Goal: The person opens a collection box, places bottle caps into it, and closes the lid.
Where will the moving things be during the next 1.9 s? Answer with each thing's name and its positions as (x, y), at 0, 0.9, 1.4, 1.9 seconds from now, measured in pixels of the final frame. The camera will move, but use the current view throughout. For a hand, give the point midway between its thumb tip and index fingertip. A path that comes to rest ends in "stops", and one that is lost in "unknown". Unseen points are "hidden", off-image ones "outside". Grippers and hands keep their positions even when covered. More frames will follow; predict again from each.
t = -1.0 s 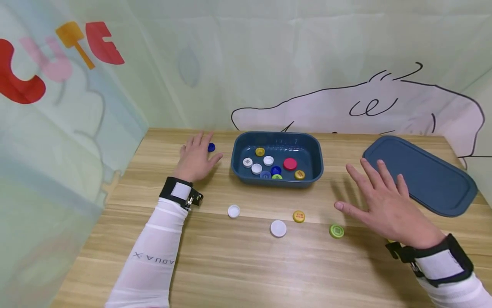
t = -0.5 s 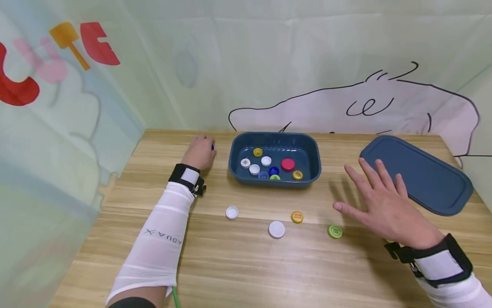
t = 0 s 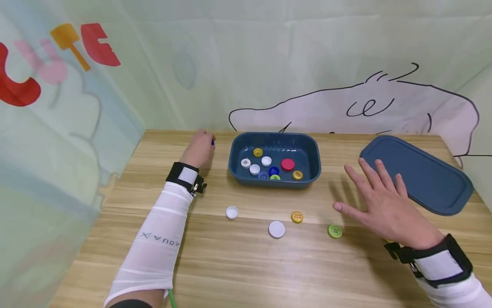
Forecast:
dark blue bottle cap: (212, 142) (239, 152) (256, 158) (256, 158)
left hand: (220, 143) (266, 155) (274, 148) (237, 154)

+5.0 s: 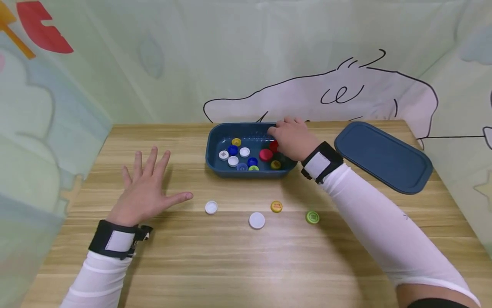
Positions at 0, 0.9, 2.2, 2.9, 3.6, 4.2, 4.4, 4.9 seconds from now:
yellow bottle cap: (364, 218) (364, 218) (349, 183) (274, 141) (256, 151) stops
right hand: (278, 143) (333, 154) (346, 189) (273, 146) (260, 151) (281, 152) (275, 154) (270, 154)

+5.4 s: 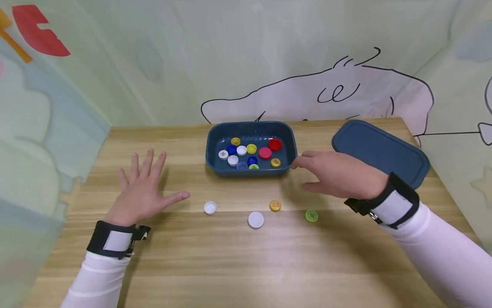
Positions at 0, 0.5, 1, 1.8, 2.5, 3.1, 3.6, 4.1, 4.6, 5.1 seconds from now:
green bottle cap: (311, 216) (310, 214) (306, 184) (269, 138) (258, 143) stops
orange bottle cap: (275, 205) (275, 205) (275, 205) (275, 205) (275, 205) (275, 205) (275, 205) (274, 206) (276, 197) (271, 150)
right hand: (301, 181) (310, 217) (306, 190) (271, 143) (259, 140) (267, 148) (279, 197) (278, 210) (280, 201) (273, 157)

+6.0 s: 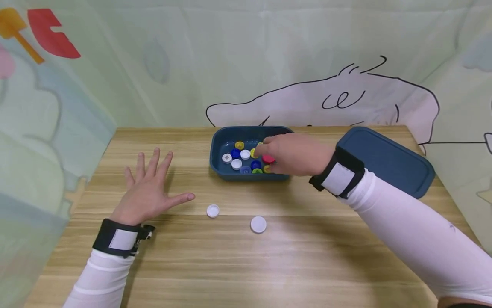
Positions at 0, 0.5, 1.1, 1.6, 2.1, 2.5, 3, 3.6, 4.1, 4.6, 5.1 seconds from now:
large white bottle cap: (258, 224) (258, 224) (259, 226) (262, 194) (280, 148) (281, 156) (285, 157) stops
small white bottle cap: (213, 210) (213, 210) (213, 210) (213, 210) (213, 210) (213, 210) (213, 210) (213, 210) (213, 209) (207, 198) (220, 159)
right hand: (266, 167) (261, 213) (261, 230) (265, 198) (282, 154) (282, 156) (278, 153) (298, 177) (305, 193) unknown

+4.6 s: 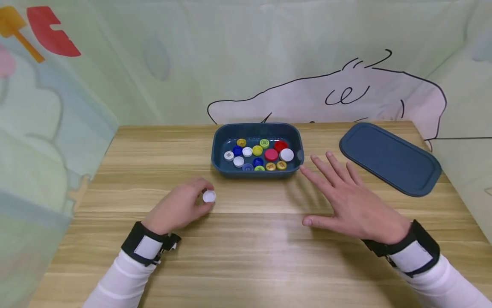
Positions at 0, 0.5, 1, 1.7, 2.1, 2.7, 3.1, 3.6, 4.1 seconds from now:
small white bottle cap: (209, 197) (221, 157) (231, 161) (227, 167) stops
left hand: (219, 198) (231, 159) (238, 159) (230, 144) (207, 163) (195, 179) (194, 178) unknown

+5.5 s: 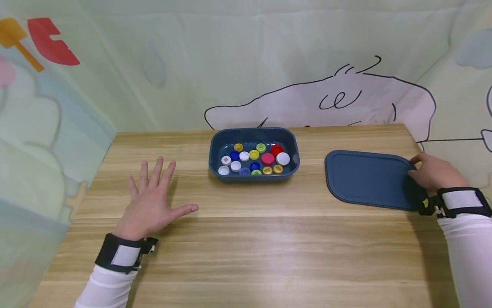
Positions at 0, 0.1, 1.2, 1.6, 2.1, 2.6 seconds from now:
left hand: (191, 184) (193, 182) (341, 175) (343, 179) (344, 173) unknown
right hand: (418, 168) (420, 168) (427, 178) stops

